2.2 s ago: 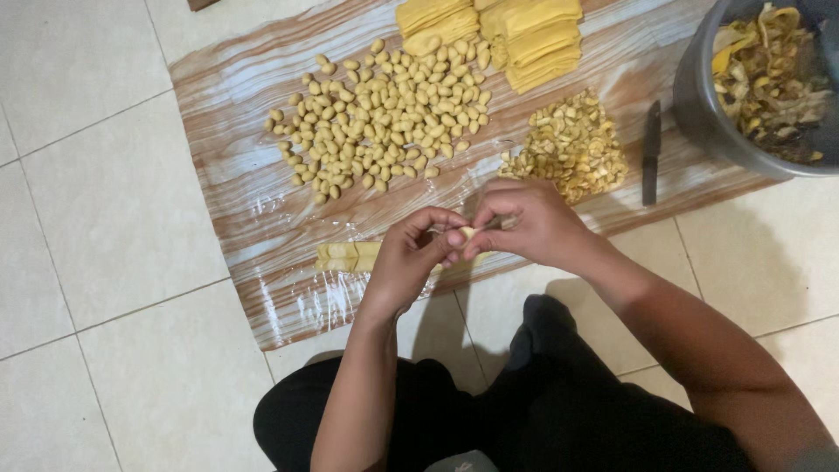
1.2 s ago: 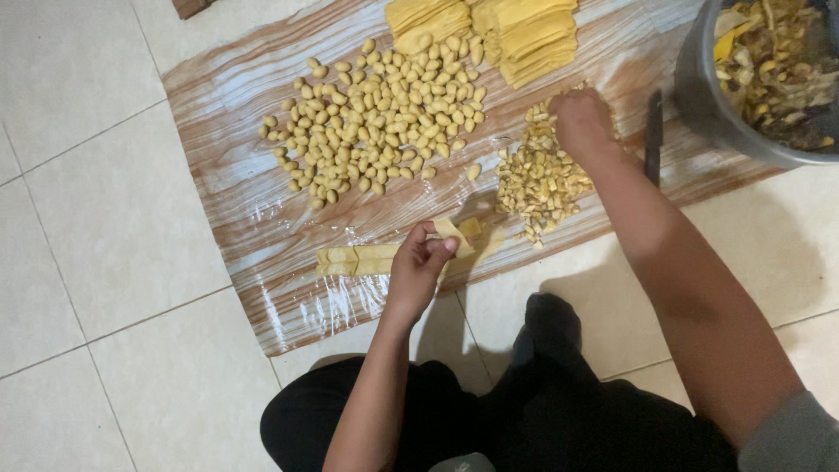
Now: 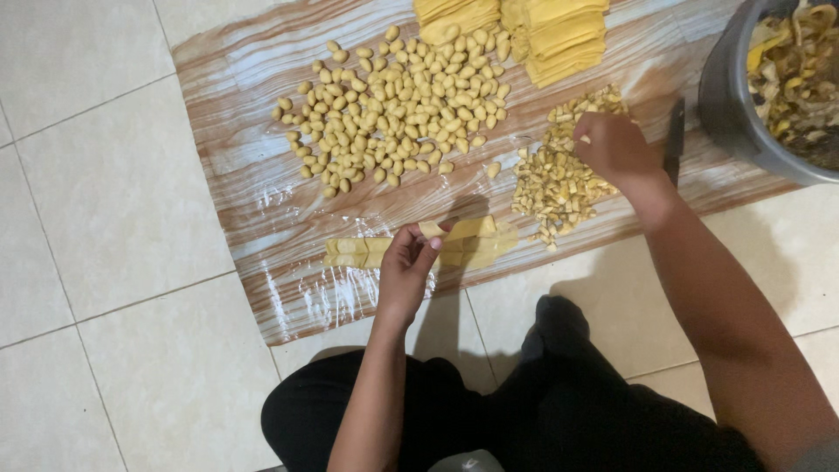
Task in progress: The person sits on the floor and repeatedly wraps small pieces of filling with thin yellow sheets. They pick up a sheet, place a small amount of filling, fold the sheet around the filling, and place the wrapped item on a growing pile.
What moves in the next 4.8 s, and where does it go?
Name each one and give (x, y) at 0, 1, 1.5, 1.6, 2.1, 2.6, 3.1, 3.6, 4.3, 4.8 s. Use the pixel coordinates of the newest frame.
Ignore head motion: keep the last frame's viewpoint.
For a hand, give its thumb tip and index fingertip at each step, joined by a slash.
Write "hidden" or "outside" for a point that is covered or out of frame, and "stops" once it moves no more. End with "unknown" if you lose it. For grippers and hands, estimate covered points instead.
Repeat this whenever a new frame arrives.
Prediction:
long yellow dough strip: (446, 229) (469, 239) (448, 239) (450, 240) (470, 242) (471, 255) (477, 244) (472, 248) (475, 250) (449, 248)
oval dough-wrapped piece: (493, 169) (471, 155) stops
small banana filling piece: (585, 138) (505, 188) (452, 220) (448, 229) (451, 242) (462, 235) (464, 246) (466, 233) (466, 239) hidden
left hand: (437, 242)/(434, 242) (475, 268)/(463, 251) (446, 225)/(438, 213) (458, 242)/(452, 221) (448, 232)/(441, 224) (473, 244)/(469, 224) (463, 235)/(452, 221) (478, 250)/(475, 225) (458, 229)/(469, 228) (476, 257)/(473, 239)
right hand: (578, 144)/(577, 138) (476, 195)/(480, 179) (457, 237)/(459, 222) (456, 242)/(456, 214) (465, 265)/(454, 224) (472, 238)/(470, 223) (473, 261)/(458, 224) (476, 236)/(479, 223) (477, 244)/(484, 232) (467, 253)/(466, 247)

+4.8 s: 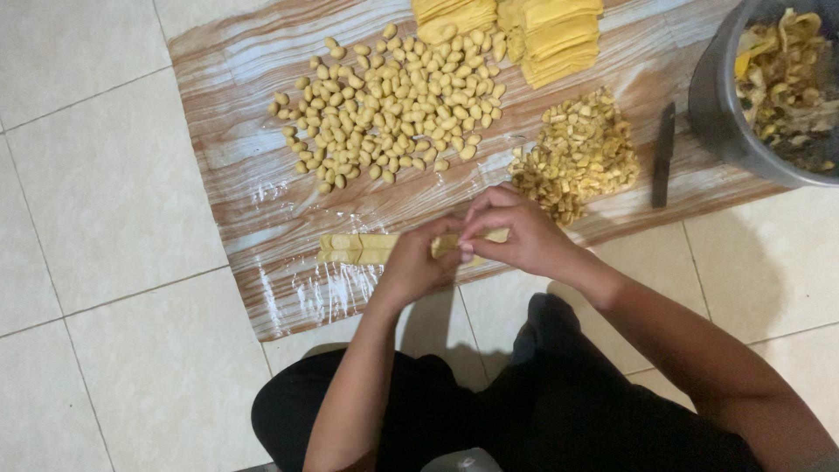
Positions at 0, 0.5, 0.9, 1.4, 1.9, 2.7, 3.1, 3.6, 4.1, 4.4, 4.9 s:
long yellow dough strip: (448, 244) (445, 230) (477, 210) (460, 216) (458, 226) (470, 229) (471, 230) (469, 218) (426, 216) (421, 214) (460, 226)
small banana filling piece: hidden hidden (468, 180) (454, 205) (457, 220) (472, 220) (469, 224) hidden hidden hidden hidden
left hand: (475, 254)/(472, 236) (442, 230)/(447, 231) (477, 207)/(467, 197) (457, 210)/(459, 201) (453, 213)/(445, 201) (465, 217)/(450, 190) (461, 222)/(467, 217) (481, 239)/(484, 224) (430, 221)/(429, 216) (422, 222)/(428, 215) (458, 225)/(456, 223)
right hand: (467, 249)/(465, 243) (556, 156)/(559, 154) (474, 187)/(476, 173) (464, 220)/(458, 182) (469, 228)/(465, 204) (469, 241)/(466, 208) (474, 241)/(479, 225) (488, 184)/(480, 177) (566, 282)/(571, 253) outside (600, 168)/(584, 164)

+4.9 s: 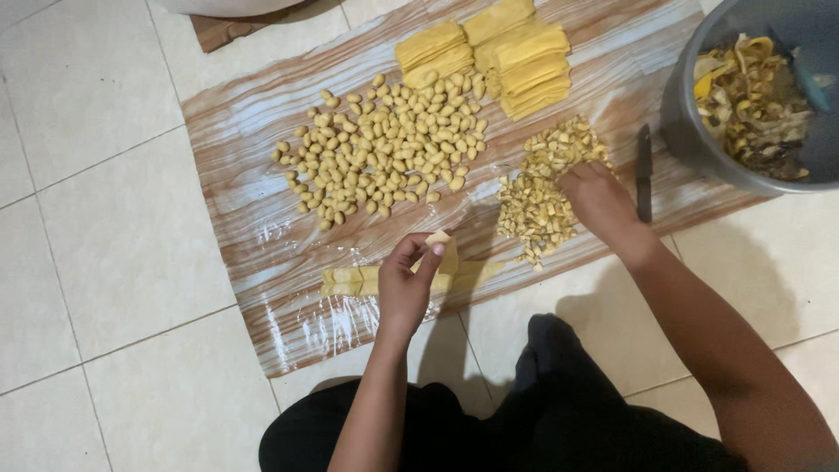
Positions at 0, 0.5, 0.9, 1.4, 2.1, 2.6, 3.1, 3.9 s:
long yellow dough strip: (444, 248) (479, 246) (473, 236) (473, 235) (467, 261) (479, 250) (473, 269) (486, 253)
small banana filling piece: hidden (482, 234) (486, 217) (470, 220) (465, 254) (468, 243) (473, 263) hidden
left hand: (442, 247)/(441, 245) (475, 232)/(466, 227) (474, 242)/(459, 231) (472, 233)/(465, 216) (460, 244)/(455, 235) (475, 247)/(471, 231) (467, 256)/(463, 247) (489, 257)/(487, 255)
right hand: (573, 190)/(559, 187) (489, 225)/(486, 224) (493, 224)/(499, 213) (479, 236)/(482, 225) (475, 262)/(465, 242) (482, 248)/(473, 222) (484, 273)/(481, 256) (519, 171)/(521, 166)

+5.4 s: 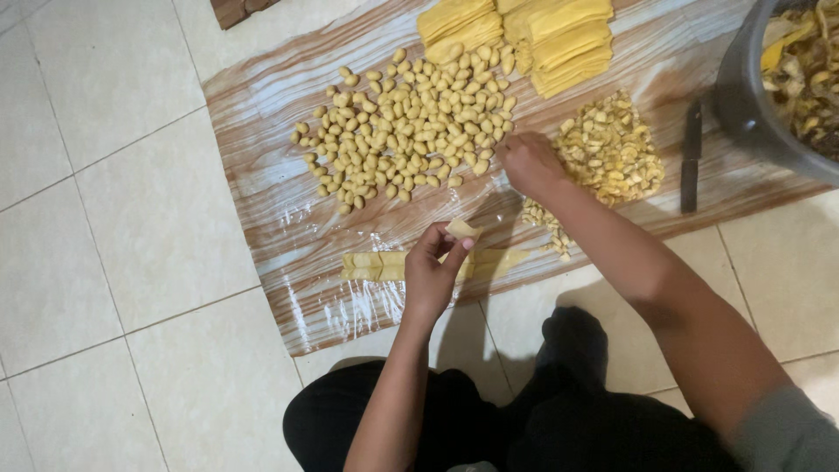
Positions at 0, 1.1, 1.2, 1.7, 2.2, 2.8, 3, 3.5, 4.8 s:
long yellow dough strip: (463, 235) (468, 263) (472, 264) (476, 253) (480, 249) (479, 248) (468, 242) hidden hidden
left hand: (471, 240)/(463, 234) (464, 250)/(474, 231) (471, 251)/(467, 219) (473, 252)/(481, 236) (475, 246)/(482, 234) (476, 253)/(481, 234) (468, 246)/(479, 224) (454, 267)/(460, 247) (411, 280)/(409, 277)
right hand: (514, 159)/(503, 154) (474, 264)/(466, 242) (471, 271)/(475, 245) (486, 253)/(488, 242) (483, 263)/(495, 240) (490, 246)/(491, 241) (481, 250)/(490, 237) (512, 165)/(531, 168) (567, 196)/(563, 194)

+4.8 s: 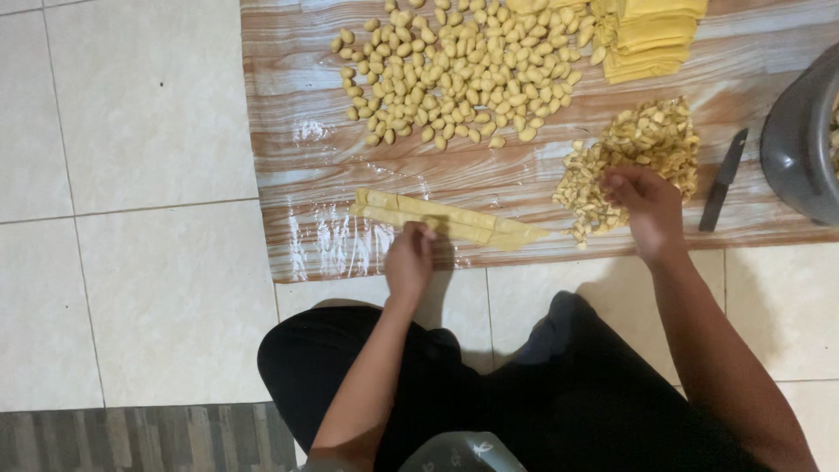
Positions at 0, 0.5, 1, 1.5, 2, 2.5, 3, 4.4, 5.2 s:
long yellow dough strip: (430, 223) (216, 219) (582, 209) (605, 220) (610, 201) (597, 205) (578, 200) (534, 217) (534, 226)
small banana filling piece: hidden hidden hidden (556, 200) (554, 197) (535, 205) (534, 190) hidden hidden
left hand: (428, 233)/(425, 229) (79, 249)/(61, 228) (510, 196)/(514, 197) (557, 227)/(556, 214) (560, 213)/(554, 191) (537, 188)/(530, 181) (550, 199)/(545, 185) (515, 214)/(513, 216) (525, 236)/(513, 225)
right hand: (613, 179)/(607, 176) (623, 190)/(619, 183) (570, 243)/(563, 237) (568, 203)/(573, 195) (554, 210)/(575, 172) (546, 215)/(553, 185) (548, 195)/(544, 171) (575, 223)/(579, 229) (571, 216)/(578, 202)

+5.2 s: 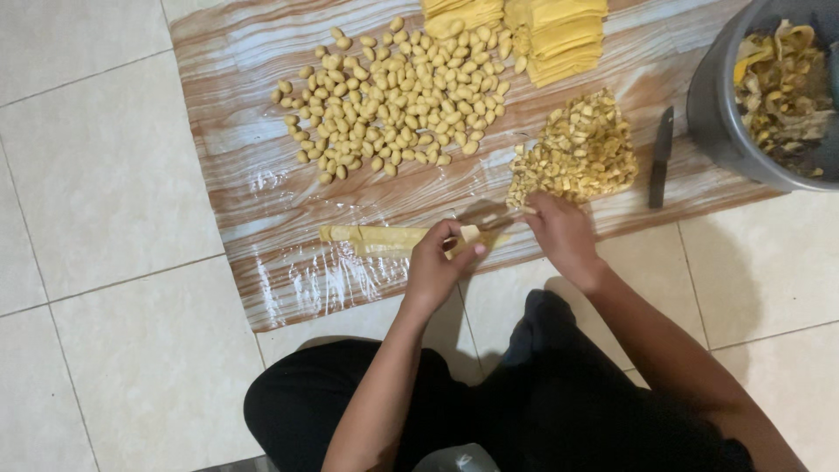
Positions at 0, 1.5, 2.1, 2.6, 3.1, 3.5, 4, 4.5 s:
long yellow dough strip: (469, 236) (477, 238) (475, 242) (473, 244) (471, 251) (469, 241) (465, 242) (451, 220)
small banana filling piece: (528, 210) (476, 232) (474, 238) (472, 241) (465, 253) hidden hidden hidden
left hand: (481, 244)/(468, 236) (480, 232)/(484, 228) (471, 241)/(469, 231) (464, 235)/(456, 215) (463, 244)/(466, 244) (462, 224)/(463, 197) (467, 245)/(463, 243) (454, 217)/(441, 205)
right hand: (526, 218)/(529, 204) (484, 245)/(479, 202) (481, 247)/(484, 235) (479, 249)/(465, 228) (473, 261)/(475, 249) (480, 239)/(478, 233) (518, 155)/(526, 148) (448, 190)/(448, 191)

